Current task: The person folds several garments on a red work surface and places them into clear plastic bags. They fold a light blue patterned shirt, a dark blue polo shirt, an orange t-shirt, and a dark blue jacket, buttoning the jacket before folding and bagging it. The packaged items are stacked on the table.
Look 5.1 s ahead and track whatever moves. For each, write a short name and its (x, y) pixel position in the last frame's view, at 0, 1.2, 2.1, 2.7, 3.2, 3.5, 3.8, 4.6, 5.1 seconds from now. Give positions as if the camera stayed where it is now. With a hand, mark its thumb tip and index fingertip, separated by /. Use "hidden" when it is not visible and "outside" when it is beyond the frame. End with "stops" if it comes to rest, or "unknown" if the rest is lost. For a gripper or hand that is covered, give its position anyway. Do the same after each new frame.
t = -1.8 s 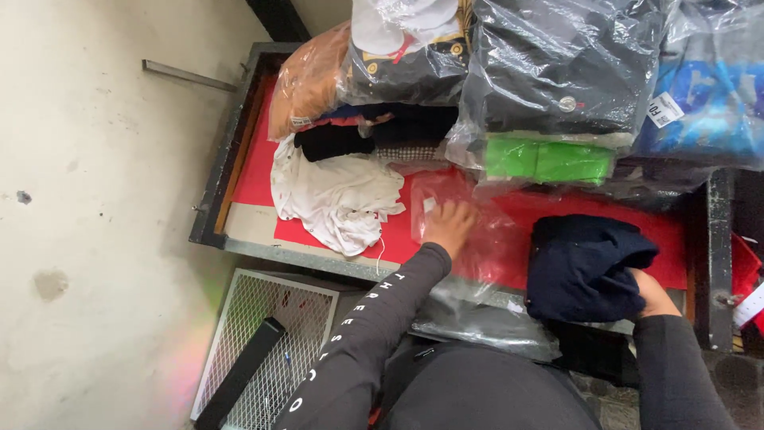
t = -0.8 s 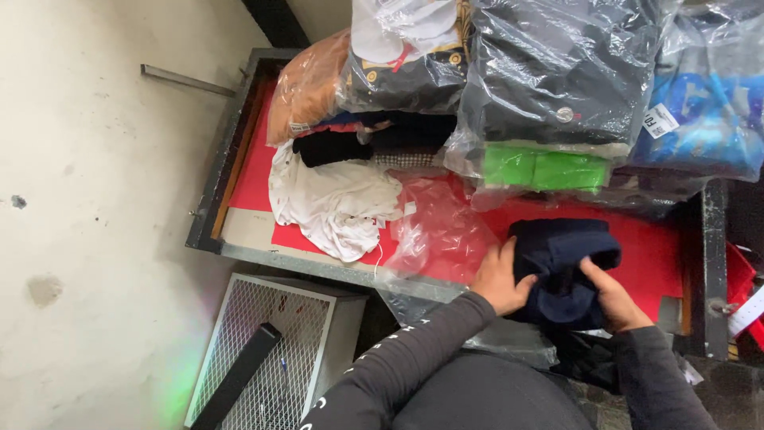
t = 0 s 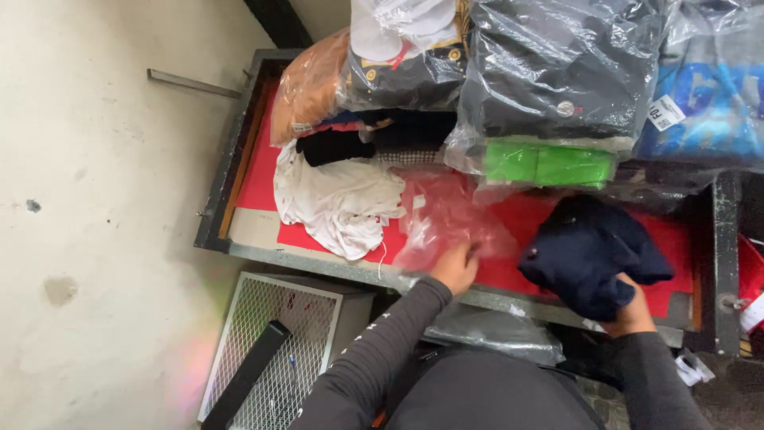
dark navy jacket: (591, 257) (559, 283) (560, 280) (552, 286) (550, 285) (546, 283) (543, 283) (548, 279) (552, 285)
clear plastic bag with label: (449, 225) (446, 228) (453, 231) (450, 224) (465, 234) (415, 263) (405, 258) (444, 242) (432, 230)
left hand: (476, 257)/(479, 244) (535, 278)/(516, 248) (453, 269)/(461, 268) (477, 256)/(465, 232) (419, 246)/(429, 244) (402, 306)/(395, 305) (346, 235)/(355, 237) (417, 293)/(374, 275) (453, 244)/(443, 231)
right hand: (592, 268)/(581, 267) (544, 278)/(577, 235) (563, 308)/(585, 258) (558, 319)/(570, 266) (557, 321)/(570, 264) (554, 320)/(568, 261) (554, 321)/(566, 261) (560, 319)/(565, 258) (573, 320)/(573, 264)

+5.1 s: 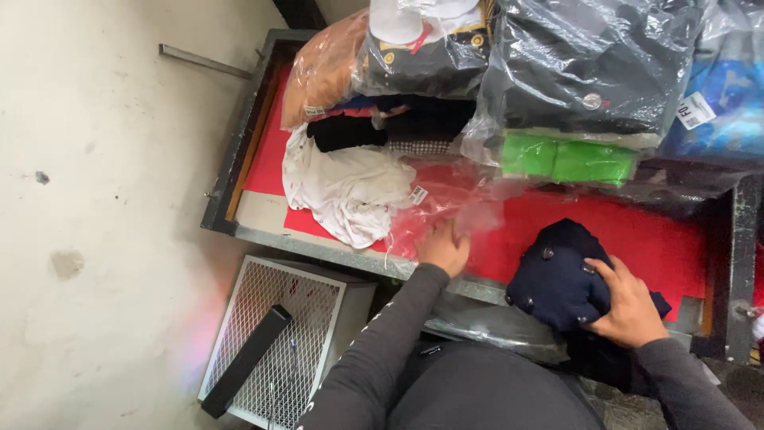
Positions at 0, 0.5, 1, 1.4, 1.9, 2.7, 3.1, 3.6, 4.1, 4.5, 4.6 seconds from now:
dark navy jacket: (563, 282) (539, 292) (545, 283) (586, 290) (534, 272) (505, 260) (503, 264) (499, 261) (501, 271) (491, 272) (491, 272)
clear plastic bag with label: (444, 221) (457, 215) (456, 213) (464, 222) (462, 216) (476, 214) (480, 213) (480, 219) (474, 222) stops
left hand: (465, 236)/(455, 222) (485, 243)/(473, 211) (468, 252)/(475, 236) (492, 253)/(494, 248) (484, 243)/(492, 237) (438, 261)/(443, 244) (433, 236)/(430, 234) (449, 271)/(452, 247) (463, 269)/(449, 247) (459, 270)/(430, 244) (458, 270)/(435, 248)
right hand: (583, 318)/(586, 262) (564, 325)/(560, 275) (582, 321)/(583, 270) (626, 334)/(592, 260) (486, 302)/(487, 255) (476, 261)/(526, 218) (473, 257)/(533, 222) (484, 242)/(542, 214) (521, 259)/(525, 234) (522, 253)/(531, 234) (523, 254)/(533, 247)

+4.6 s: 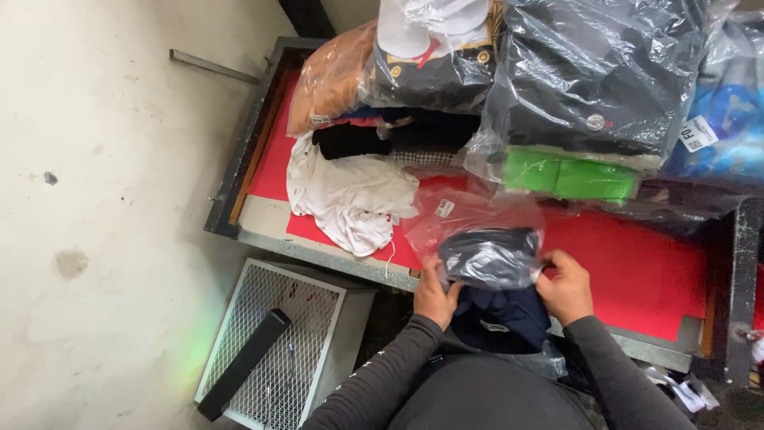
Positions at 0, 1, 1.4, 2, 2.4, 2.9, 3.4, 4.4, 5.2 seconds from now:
dark navy jacket: (494, 287) (516, 292) (512, 296) (499, 273) (494, 252) (491, 260) (487, 252) (488, 243) (484, 234)
clear plastic bag with label: (477, 236) (496, 237) (502, 243) (484, 230) (488, 235) (487, 243) (484, 240) (488, 245) (485, 239)
left hand: (461, 283)/(438, 260) (489, 280)/(478, 267) (490, 302)/(464, 262) (465, 273)/(438, 262) (473, 288)/(486, 283) (475, 311)/(453, 300) (475, 300)/(459, 283) (453, 312)/(467, 300) (484, 345)/(478, 286)
right hand: (526, 269)/(537, 262) (542, 300)/(555, 298) (540, 292)/(547, 289) (535, 317)/(563, 258) (494, 298)/(487, 273) (524, 310)/(535, 285) (537, 279)/(547, 251) (487, 286)/(494, 268) (509, 287)/(544, 264)

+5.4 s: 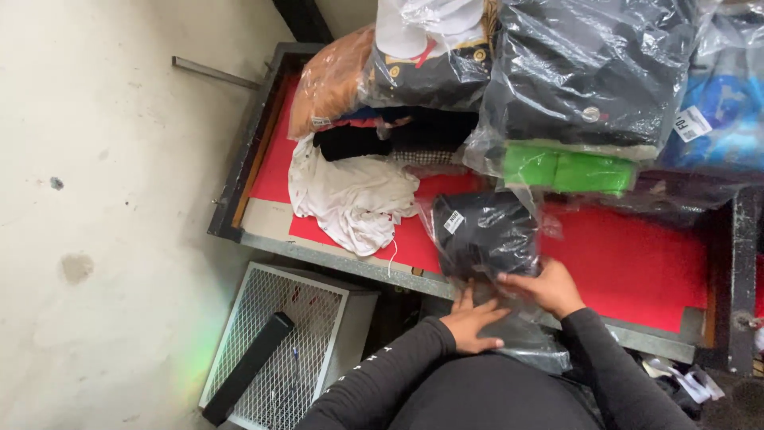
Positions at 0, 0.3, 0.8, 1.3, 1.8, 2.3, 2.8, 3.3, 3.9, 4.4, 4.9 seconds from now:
dark navy jacket: (486, 236) (533, 240) (523, 257) (517, 248) (518, 261) (516, 254) (520, 247) (521, 255) (523, 250) (522, 243) (512, 251)
clear plastic bag with label: (487, 241) (535, 240) (524, 267) (517, 258) (518, 270) (515, 265) (518, 259) (518, 270) (521, 252) (523, 246) (512, 251)
left hand: (501, 346)/(509, 309) (472, 286)/(482, 286) (485, 283)/(473, 260) (467, 268)/(478, 235) (463, 320)/(474, 318) (503, 293)/(507, 249) (492, 296)/(508, 238) (448, 310)/(465, 313) (445, 273)/(455, 273) (460, 234)/(464, 238) (462, 241)/(454, 244)
right hand: (506, 277)/(519, 266) (528, 279)/(543, 251) (528, 333)/(506, 312) (554, 285)/(543, 262) (551, 303)/(545, 293) (505, 276)/(518, 226) (512, 292)/(535, 229) (553, 355)/(551, 323) (585, 313)/(568, 299) (617, 259)/(596, 269) (555, 260)/(568, 264)

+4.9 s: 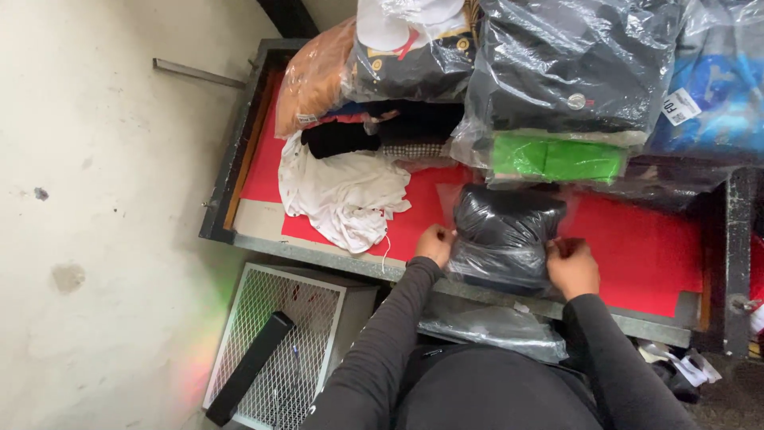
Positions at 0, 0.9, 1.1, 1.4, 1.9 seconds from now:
dark navy jacket: (505, 239) (536, 231) (500, 238) (491, 238) (446, 232)
clear plastic bag with label: (505, 239) (536, 231) (498, 238) (488, 238) (446, 232)
left hand: (454, 231)/(448, 234) (442, 236)/(461, 252) (457, 239)/(467, 242) (457, 248)/(451, 240) (424, 243)/(408, 224)
right hand: (549, 245)/(562, 249) (488, 247)/(508, 248) (451, 282)/(457, 266) (501, 286)/(516, 238) (455, 289)/(467, 242)

